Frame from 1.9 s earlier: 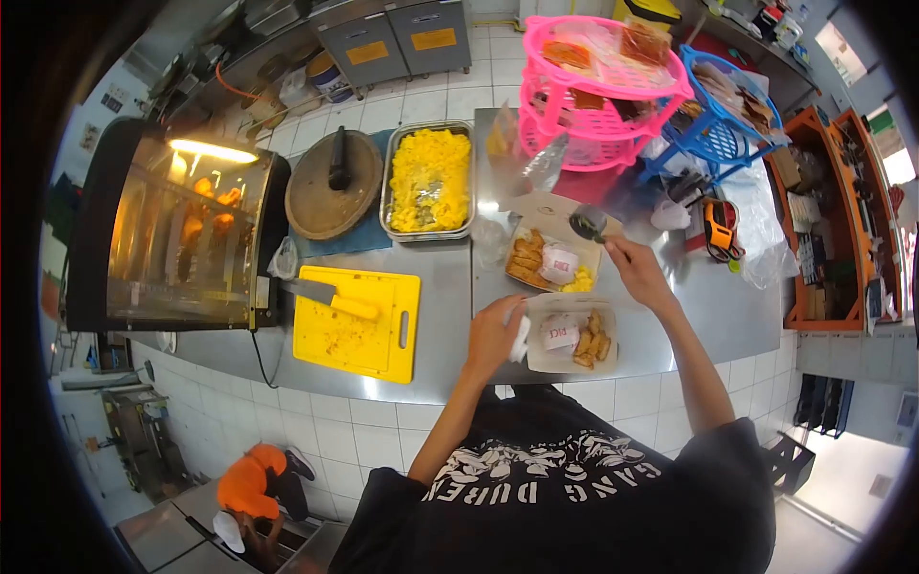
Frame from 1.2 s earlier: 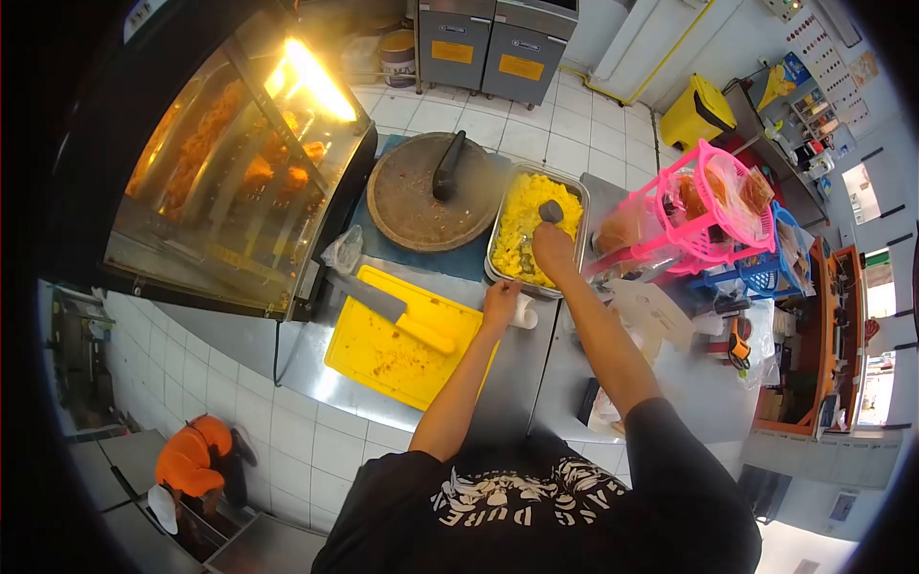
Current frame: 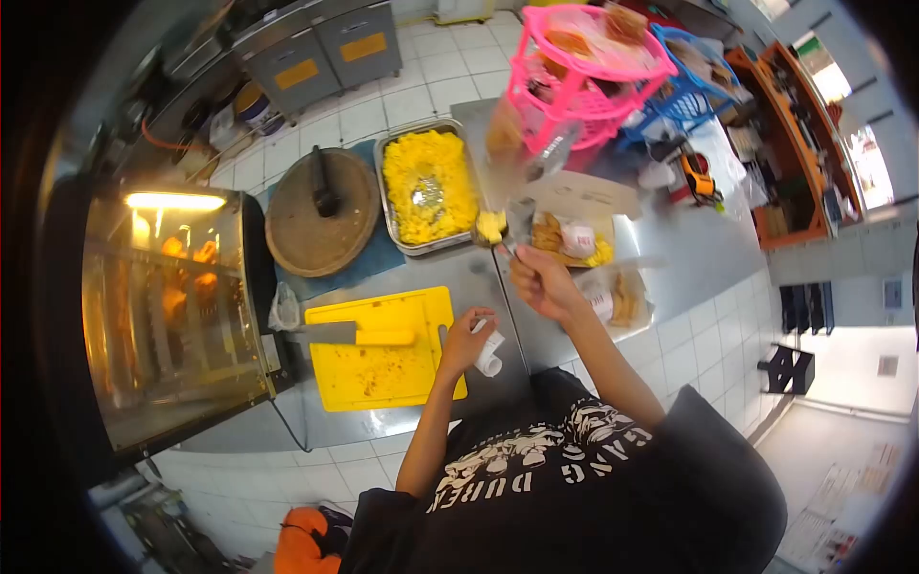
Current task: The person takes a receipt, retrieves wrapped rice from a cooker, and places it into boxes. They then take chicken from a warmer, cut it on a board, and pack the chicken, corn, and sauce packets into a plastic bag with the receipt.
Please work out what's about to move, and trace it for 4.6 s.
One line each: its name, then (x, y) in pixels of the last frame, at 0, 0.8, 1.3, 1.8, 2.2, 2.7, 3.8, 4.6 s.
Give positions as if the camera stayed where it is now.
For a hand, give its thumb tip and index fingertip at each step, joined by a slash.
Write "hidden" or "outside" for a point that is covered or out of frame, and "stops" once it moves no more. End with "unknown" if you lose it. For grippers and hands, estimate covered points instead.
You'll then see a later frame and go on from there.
black-handled serving scoop: (495, 232) (578, 324) (447, 201) hidden hidden hidden hidden hidden
white paper receipt: (488, 352) (557, 378) (546, 369) (562, 359) (607, 336) (623, 333) (620, 358) (614, 328)
orange Mang Katsu takeaway box: (617, 300) (617, 300) (617, 300) (617, 300) (617, 300) (617, 300) (617, 300) (639, 276)
brown sauce packet: hidden hidden hidden hidden hidden (684, 36) (674, 161) hidden
left hand: (496, 320)/(492, 313) (564, 362)/(555, 346) (553, 352)/(546, 334) (574, 324)/(556, 316) (611, 302)/(597, 301) (625, 306)/(605, 305) (613, 333)/(594, 331) (614, 299)/(603, 297)
right hand: (525, 250)/(506, 254) (608, 349)/(607, 332) (490, 234)/(485, 227) (624, 203)/(619, 182) (672, 171)/(660, 162) (686, 31)/(682, 30) (679, 172)/(679, 169) (665, 255)/(658, 248)

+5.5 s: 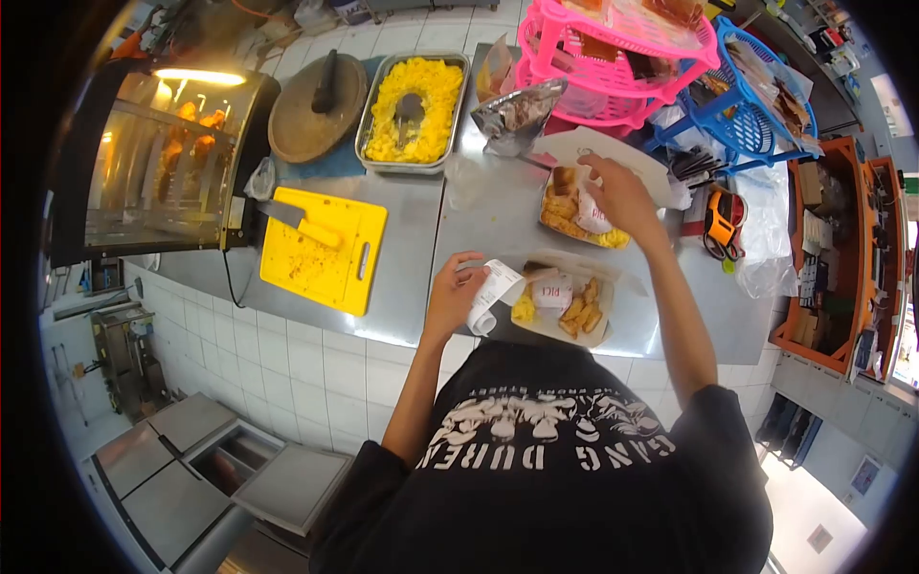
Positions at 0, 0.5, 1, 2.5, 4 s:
white paper receipt: (490, 294) (489, 285) (483, 270) (478, 262) (478, 262)
orange Mang Katsu takeaway box: (563, 303) (572, 281) (571, 267) stops
left hand: (487, 271)/(483, 260) (482, 304)/(485, 276) (489, 292)/(479, 262) (475, 320)/(458, 272) (477, 319)/(461, 271)
right hand: (586, 185)/(587, 170) (595, 239)/(593, 224) (707, 181)/(711, 186) (477, 287)/(481, 283) (486, 302)/(497, 301)

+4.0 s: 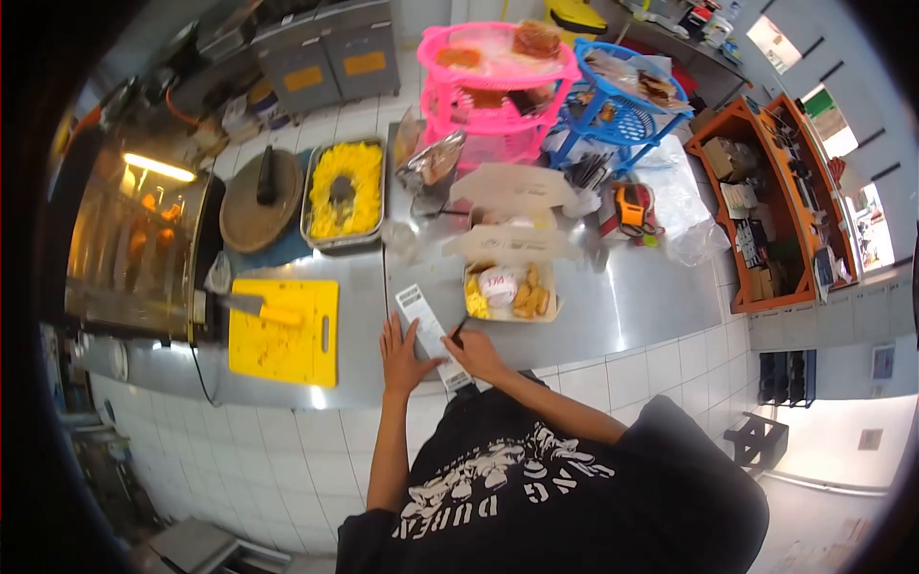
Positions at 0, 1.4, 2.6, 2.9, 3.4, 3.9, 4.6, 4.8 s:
black pen: (458, 330) (483, 320) stops
greenish clear sauce packet: hidden hidden (550, 242) (523, 257) (484, 279) (484, 279) hidden hidden
left hand: (441, 361)/(415, 320) (465, 368)/(444, 358) (555, 261)/(539, 250) (486, 290)/(478, 280) (474, 269)/(462, 255) (470, 284)/(467, 282) (499, 295)/(477, 268) (497, 299)/(460, 278)
right hand: (444, 340)/(454, 338) (578, 141)/(576, 129) (572, 182)/(571, 181) (536, 197)/(538, 179) (574, 290)/(578, 282) (553, 294)/(551, 295) (534, 298)/(548, 281) (532, 291)/(551, 275)

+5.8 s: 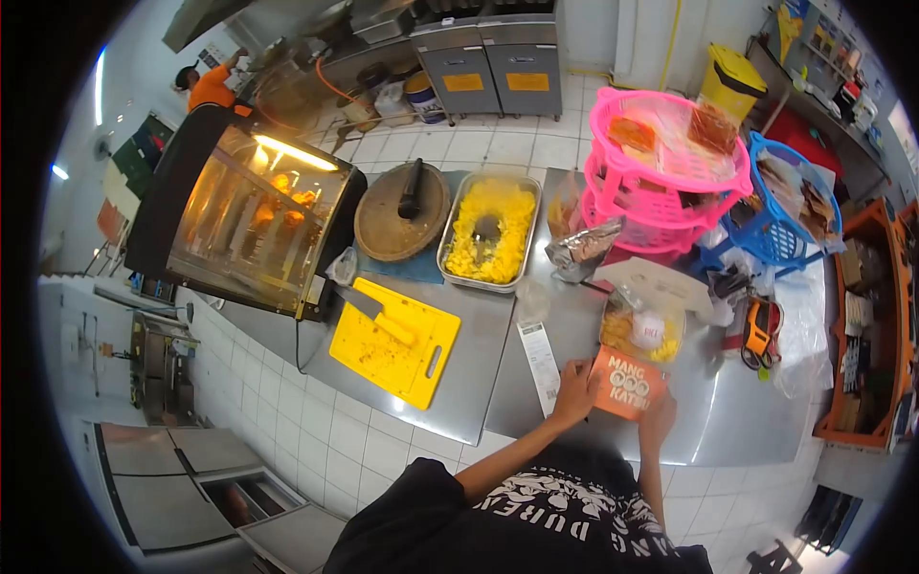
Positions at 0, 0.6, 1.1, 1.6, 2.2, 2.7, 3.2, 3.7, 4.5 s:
orange Mang Katsu takeaway box: (626, 385) (623, 383) (622, 387) (683, 406) (692, 395) stops
orange Mang Katsu takeaway box: (640, 331) (640, 331) (640, 331) (640, 331) (641, 329) (617, 328) stops
left hand: (599, 374)/(591, 359) (598, 410)/(621, 386) (596, 407)/(617, 397) (673, 324)/(679, 305) (644, 347)/(641, 312) (586, 312)/(578, 307) (588, 310)/(585, 316) (595, 321)/(585, 323) (597, 326)/(585, 307)
right hand: (660, 392)/(663, 385) (628, 417)/(636, 389) (635, 422)/(635, 399) (682, 447)/(688, 422) (672, 343)/(693, 329) (659, 318)/(654, 328) (662, 322)/(657, 327) (657, 323)/(652, 329) (654, 321)/(652, 326)

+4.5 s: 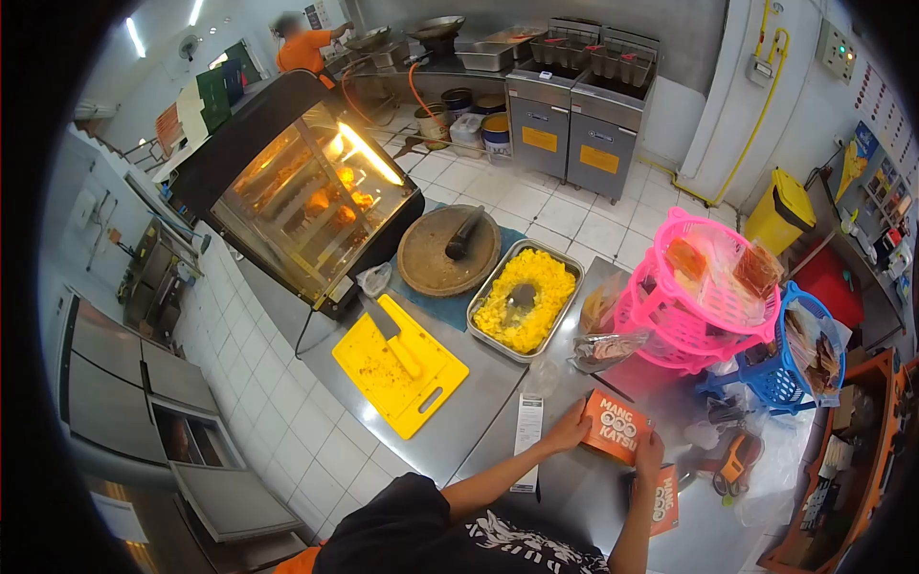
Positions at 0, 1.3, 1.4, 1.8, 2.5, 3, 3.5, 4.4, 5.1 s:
orange Mang Katsu takeaway box: (616, 426) (610, 429) (610, 430) (610, 430) (609, 431) (639, 485) (682, 513) stops
clear plastic bag: hidden hidden hidden hidden hidden hidden (783, 474) (795, 472) (814, 518)
left hand: (592, 418)/(587, 397) (585, 410)/(584, 408) (583, 412)/(582, 406) (586, 446)/(608, 424) (588, 436)/(607, 422) (635, 467)/(642, 446) (690, 493)/(695, 474) (798, 469)/(806, 444) (816, 457)/(824, 480)
right hand: (645, 428)/(641, 431) (634, 440)/(645, 429) (635, 440)/(647, 427) (609, 457)/(625, 432) (611, 463)/(629, 442) (649, 514)/(666, 509) (779, 483)/(781, 480) (810, 460)/(807, 462) (820, 537)/(822, 535)

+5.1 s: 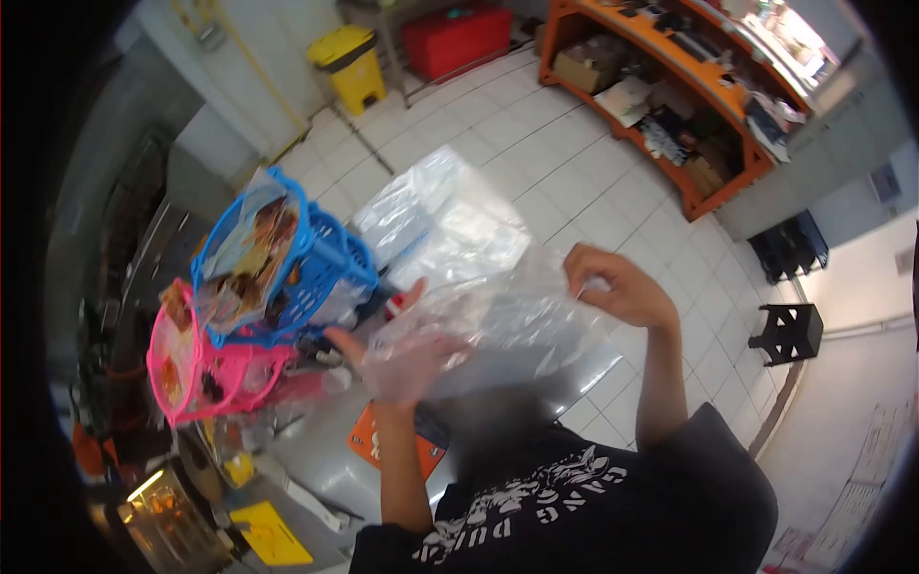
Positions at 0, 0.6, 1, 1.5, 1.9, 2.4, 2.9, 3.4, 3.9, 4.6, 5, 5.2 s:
clear plastic bag: (488, 327) (394, 452) outside outside (353, 566) (311, 562) (264, 562) (349, 535) (335, 537) (379, 512) stops
left hand: (334, 327)/(425, 285) (387, 478)/(385, 468) outside outside outside (316, 563)/(305, 566) (245, 572)/outside (316, 537)/(324, 533) (307, 548)/(292, 527) (374, 519)/(361, 504) (358, 532)/(350, 521) (351, 527)/(344, 524)
right hand: (578, 296)/(578, 291) (427, 458)/(442, 444) outside outside (357, 535)/(354, 528) (335, 572)/(297, 555) (290, 543)/(278, 536) (361, 502)/(355, 497) (350, 511)/(346, 505) (408, 532)/(383, 506) (376, 471)/(379, 424) (380, 464)/(378, 420)

